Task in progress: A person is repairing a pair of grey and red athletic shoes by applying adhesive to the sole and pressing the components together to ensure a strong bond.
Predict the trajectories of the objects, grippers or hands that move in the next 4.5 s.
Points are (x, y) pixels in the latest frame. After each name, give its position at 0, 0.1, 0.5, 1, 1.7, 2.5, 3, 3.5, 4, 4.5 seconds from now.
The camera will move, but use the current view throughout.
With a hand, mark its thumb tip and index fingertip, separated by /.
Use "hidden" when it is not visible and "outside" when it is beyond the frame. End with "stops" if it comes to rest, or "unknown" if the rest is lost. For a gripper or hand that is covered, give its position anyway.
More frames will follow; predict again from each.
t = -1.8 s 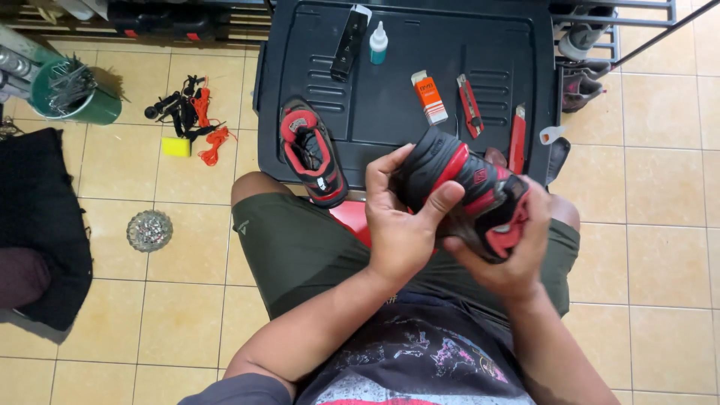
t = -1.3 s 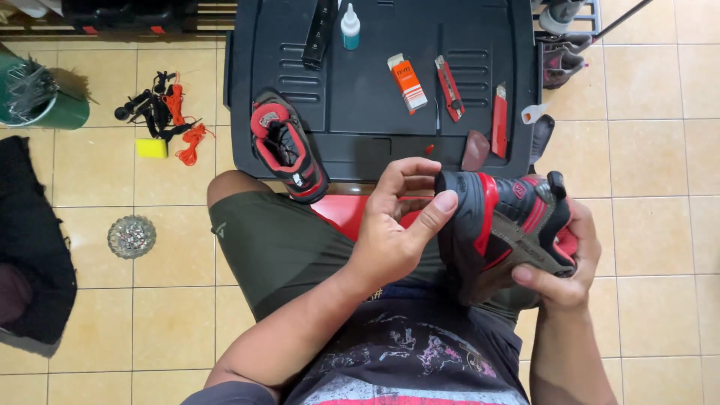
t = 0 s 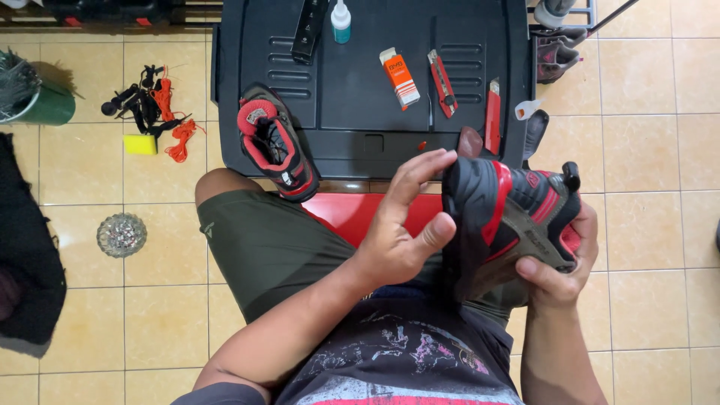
grey and red athletic shoe: (506, 228) (500, 219) (455, 234) (480, 267) (480, 272) (450, 238) (464, 245) (475, 257) (469, 265) (472, 266)
small translucent white glue bottle: (526, 110) (526, 110) (526, 110) (526, 110) (526, 110) (526, 110) (527, 112) (578, 127) (559, 221) (549, 229)
left hand: (448, 219)/(450, 160) (469, 221)/(450, 140) (469, 191)/(475, 145) (491, 243)/(483, 202) (480, 237)/(477, 206) (433, 199)/(441, 163) (447, 211)/(457, 173) (468, 234)/(470, 191) (475, 242)/(465, 196) (488, 251)/(474, 204)
right hand: (526, 265)/(561, 200) (513, 255)/(556, 200) (599, 238)/(544, 193) (500, 199)/(489, 201) (493, 203)/(484, 207) (569, 121)/(593, 115) (511, 114)/(526, 113) (563, 143)/(576, 125) (566, 241)/(578, 196) (576, 246)/(588, 216)

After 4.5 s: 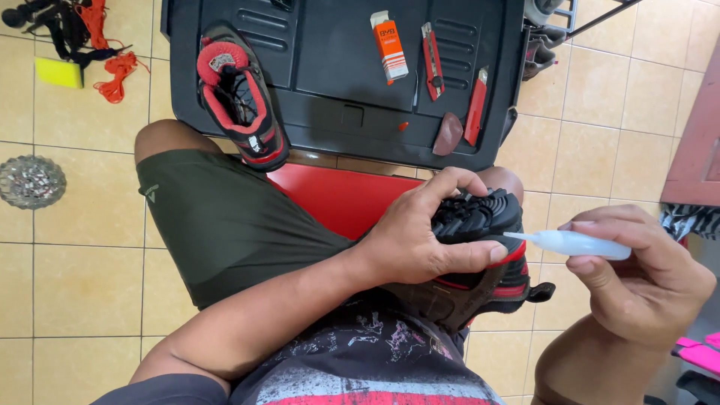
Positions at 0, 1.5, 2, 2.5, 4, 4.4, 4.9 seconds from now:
grey and red athletic shoe: (472, 268) (470, 262) (469, 262) (469, 261) (457, 217) (434, 196) (397, 169)
small translucent white glue bottle: (579, 244) (569, 256) (566, 257) (587, 259) (551, 114) (519, 99) (511, 103)
left hand: (496, 255)/(479, 201) (494, 254)/(477, 198) (494, 253)/(475, 198) (490, 254)/(473, 198) (467, 184)/(477, 138) (431, 154)/(432, 111) (379, 107)/(376, 77)
right hand: (571, 254)/(585, 226) (566, 263)/(587, 237) (565, 264)/(586, 242) (582, 263)/(605, 246) (526, 116)/(547, 113) (498, 104)/(516, 106) (504, 135)/(531, 122)

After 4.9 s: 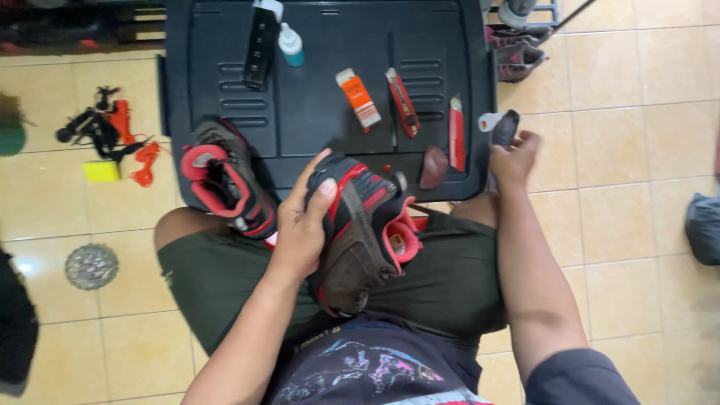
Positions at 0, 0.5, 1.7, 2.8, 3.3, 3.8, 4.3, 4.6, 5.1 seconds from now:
grey and red athletic shoe: (360, 231) (355, 350) (357, 380) (342, 380) (322, 389) (317, 387) (321, 384) (322, 380) outside
left hand: (329, 181)/(326, 151) (368, 326)/(375, 264) (362, 346)/(368, 297) (290, 362)/(313, 303) (274, 367)/(300, 304) (271, 367)/(299, 302) (274, 362)/(302, 301) (279, 359)/(301, 294) outside/(360, 275)
right hand: (496, 150)/(523, 132) (384, 339)/(364, 254) (371, 355)/(367, 312) (350, 369)/(344, 337) (317, 394)/(310, 363) (317, 390)/(307, 359) (320, 380)/(312, 351) (326, 376)/(317, 344) (331, 378)/(321, 338)

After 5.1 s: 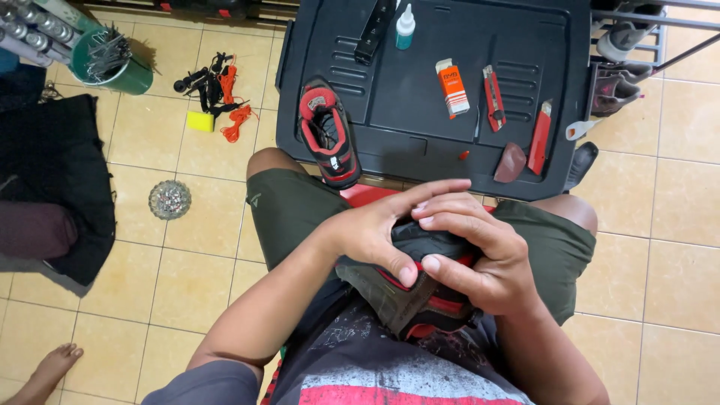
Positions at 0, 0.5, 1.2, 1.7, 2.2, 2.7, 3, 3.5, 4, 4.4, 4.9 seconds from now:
grey and red athletic shoe: (419, 283) (415, 285) (409, 274) (448, 170) (462, 153) (443, 161) stops
left hand: (411, 284)/(468, 184) (421, 277)/(466, 190) (412, 268)/(448, 163) (452, 165)/(462, 98) (473, 140)/(456, 105) (452, 109)/(450, 107) (455, 107)/(451, 103) (450, 107)/(452, 103) (453, 109)/(454, 101) (445, 114)/(449, 102) (441, 120)/(445, 103)
right hand: (426, 262)/(425, 225) (425, 261)/(424, 222) (428, 242)/(422, 206) (446, 132)/(450, 115) (462, 117)/(465, 97) (449, 137)/(451, 109) (454, 132)/(451, 105) (446, 135)/(446, 109) (446, 134)/(446, 110) (447, 135)/(443, 111) (443, 136)/(440, 111)

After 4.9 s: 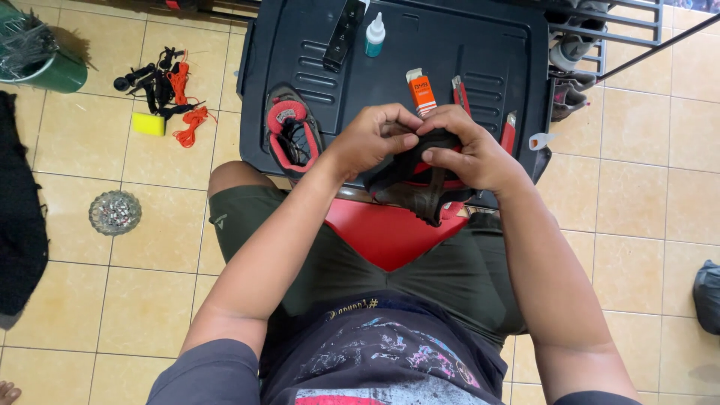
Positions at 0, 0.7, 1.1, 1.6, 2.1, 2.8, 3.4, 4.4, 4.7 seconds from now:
left hand: (423, 139)/(425, 121) (420, 142)/(416, 126) (419, 143)/(415, 127) (420, 138)/(418, 130) (419, 137)/(417, 137) (417, 124)/(417, 134) (417, 125)/(421, 133) (438, 162)/(428, 128) (433, 162)/(424, 131)

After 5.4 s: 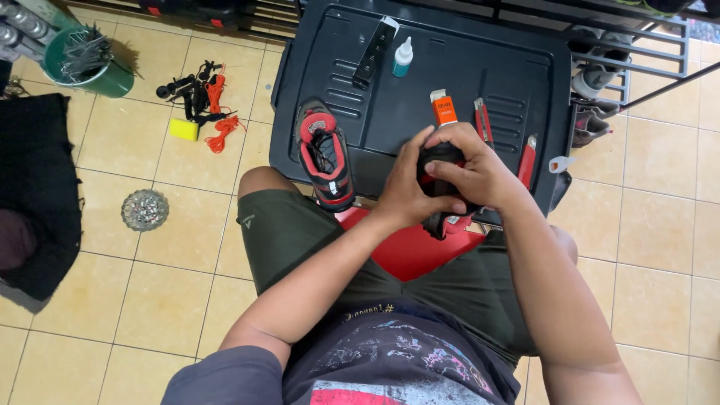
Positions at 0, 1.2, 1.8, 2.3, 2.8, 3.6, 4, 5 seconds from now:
grey and red athletic shoe: (446, 189) (442, 186) (422, 192) (414, 196) stops
left hand: (464, 211)/(431, 128) (465, 201)/(454, 136) (440, 180)/(438, 140) (432, 179)/(429, 145) (440, 198)/(431, 152) (442, 186)/(434, 147) (446, 199)/(432, 139) (444, 189)/(431, 151)
right hand: (429, 168)/(429, 144) (432, 159)/(438, 132) (439, 182)/(444, 141) (431, 182)/(437, 146) (436, 190)/(443, 155) (443, 184)/(451, 146) (444, 184)/(444, 149) (442, 181)/(440, 149)

